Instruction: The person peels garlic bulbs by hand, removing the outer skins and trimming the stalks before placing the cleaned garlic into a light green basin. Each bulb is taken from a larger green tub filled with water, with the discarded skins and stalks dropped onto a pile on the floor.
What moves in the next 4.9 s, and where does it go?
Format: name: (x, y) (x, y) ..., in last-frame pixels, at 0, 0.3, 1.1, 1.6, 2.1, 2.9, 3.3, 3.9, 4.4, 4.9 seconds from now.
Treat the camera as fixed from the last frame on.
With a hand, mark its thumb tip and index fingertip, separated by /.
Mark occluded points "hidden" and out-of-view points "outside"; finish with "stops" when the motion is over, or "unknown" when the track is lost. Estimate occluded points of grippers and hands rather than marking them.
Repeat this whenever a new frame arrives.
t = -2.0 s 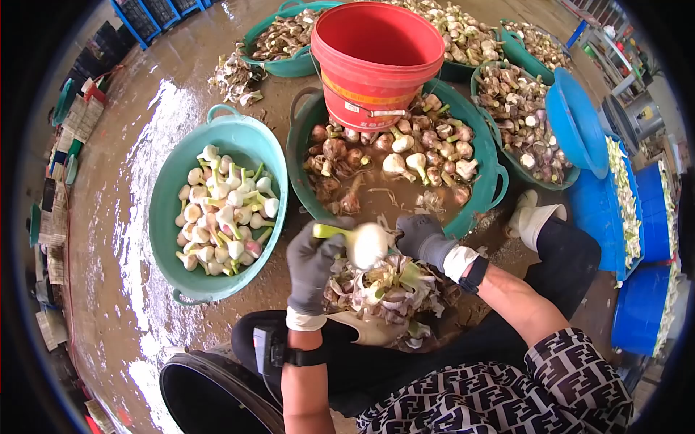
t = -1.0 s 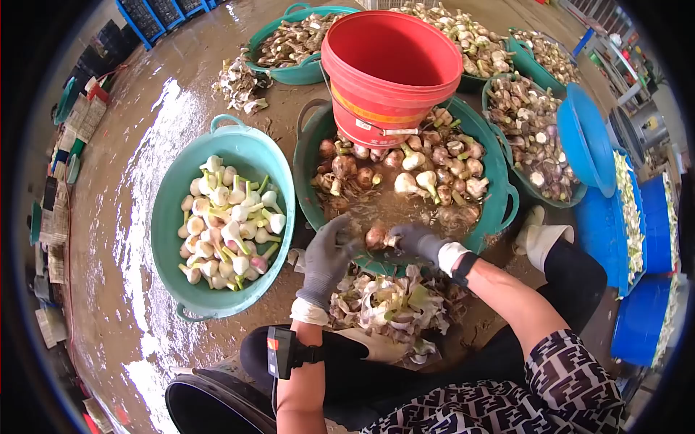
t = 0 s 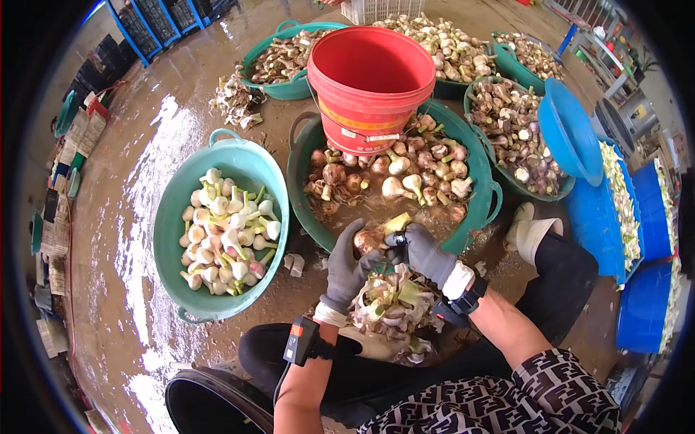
garlic bulb with stalk: (392, 188) (392, 188) (392, 188) (392, 188) (393, 220) (380, 244) (367, 248) (379, 241) (355, 233) (379, 251)
small dark peeling knife: (395, 240) (390, 251) (421, 249) hidden hidden (405, 242) (397, 255) (410, 248) (409, 270) hidden
left hand: (380, 253)/(363, 224) (344, 232)/(364, 238) (341, 238)/(343, 235) (271, 225)/(296, 211) (352, 226)/(344, 212) (393, 258)/(376, 225) (349, 229)/(372, 239) (357, 231)/(357, 228) (339, 234)/(338, 229) (367, 248)/(368, 241)
right hand: (389, 233)/(387, 238) (383, 246)/(388, 236) (411, 246)/(403, 246) (428, 226)/(419, 212) (405, 220)/(405, 217) (398, 236)/(399, 236) (389, 256)/(390, 239) (401, 244)/(397, 241) (400, 268)/(394, 251) (402, 235)/(406, 234)

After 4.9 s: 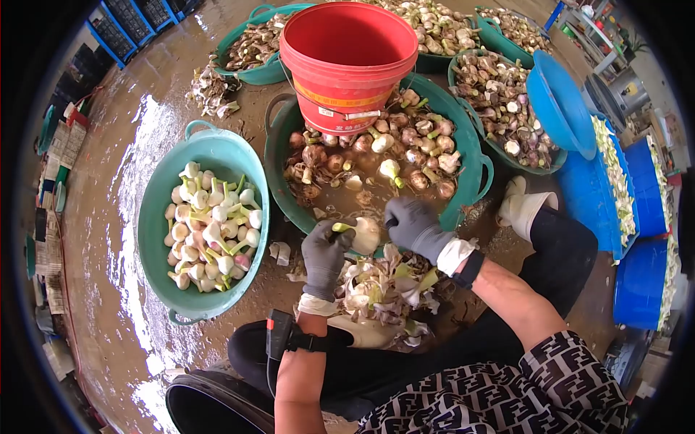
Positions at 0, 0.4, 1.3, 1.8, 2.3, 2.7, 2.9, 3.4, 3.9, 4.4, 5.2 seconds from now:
garlic bulb with stalk: (390, 169) (390, 169) (378, 192) (366, 233) (359, 236) (345, 230) (346, 236) (349, 234) hidden hidden hidden
garlic bulb with stalk: hidden hidden hidden hidden hidden hidden hidden hidden hidden (388, 206) (359, 240)
small dark peeling knife: hidden hidden hidden (384, 222) (387, 236) (379, 234) (394, 233) (399, 229) hidden hidden (391, 235)
left hand: (352, 233)/(351, 225) (353, 235)/(353, 226) (349, 228)/(328, 198) (380, 247)/(358, 212) (345, 228)/(355, 221) (341, 227)/(347, 220) (330, 224)/(347, 220) (334, 229)/(338, 220) (261, 221)/(288, 199) (358, 225)/(337, 200) (347, 227)/(359, 220)
right hand: (388, 215)/(393, 215) (383, 222)/(388, 219) (393, 190)/(393, 188) (371, 216)/(380, 223) (375, 232)/(372, 228) (372, 231)/(368, 224) (384, 235)/(376, 230) (385, 242)/(386, 230) (415, 215)/(408, 208) (392, 201)/(391, 192) (380, 229)/(380, 228)

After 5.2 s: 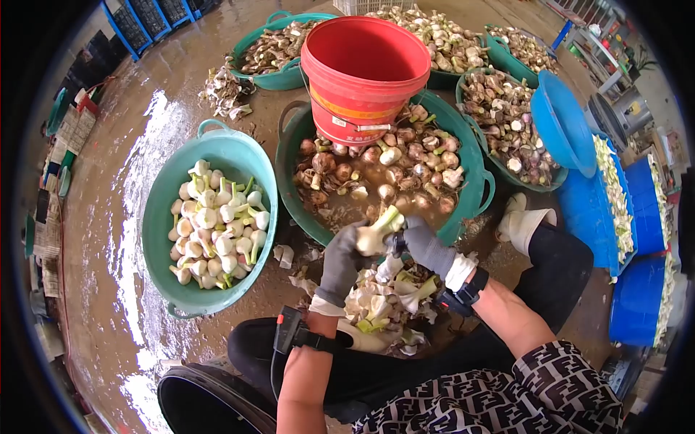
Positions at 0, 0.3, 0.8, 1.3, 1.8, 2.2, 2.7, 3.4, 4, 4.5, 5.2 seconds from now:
garlic bulb with stalk: (369, 240) (359, 235) (347, 242) (208, 403) hidden hidden hidden hidden hidden hidden hidden
garlic bulb with stalk: hidden hidden hidden hidden hidden hidden (364, 241) (369, 240) (362, 233) (296, 280) hidden
small dark peeling knife: (395, 242) (396, 239) (435, 225) hidden hidden hidden (399, 223) (397, 240) (402, 239) (394, 229) (385, 216)
left hand: (355, 231)/(366, 226) (342, 226)/(358, 228) (328, 230)/(335, 223) (165, 297)/(172, 272) (345, 231)/(340, 217) (342, 233)/(343, 226) (379, 251)/(358, 223) (352, 234)/(362, 226) (334, 226)/(340, 223) (253, 273)/(264, 251) (366, 239)/(345, 211)
right hand: (386, 236)/(385, 234) (387, 236)/(381, 224) (422, 231)/(417, 225) (381, 222)/(381, 212) (405, 198)/(398, 190) (391, 217)/(388, 202) (386, 220)/(386, 219) (387, 236)/(394, 237) (387, 238)/(392, 243) (414, 258)/(408, 249) (377, 214)/(376, 213)

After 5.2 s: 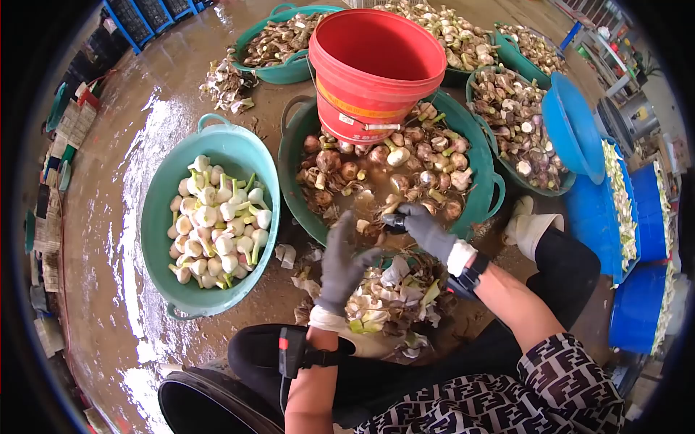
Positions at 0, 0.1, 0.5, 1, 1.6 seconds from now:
garlic bulb with stalk: (371, 230) (369, 238) (369, 244) (371, 246) (373, 248)
small dark peeling knife: (393, 220) (395, 226) (389, 237) (392, 238) (398, 243)
left hand: (373, 246)/(351, 216) (382, 249)/(360, 218) (382, 255)/(362, 227) (387, 258)/(367, 231) (356, 240)/(367, 236)
right hand: (385, 218)/(383, 216) (383, 220)/(380, 221) (380, 231)/(375, 234) (380, 234)/(381, 236) (387, 235)/(387, 241)

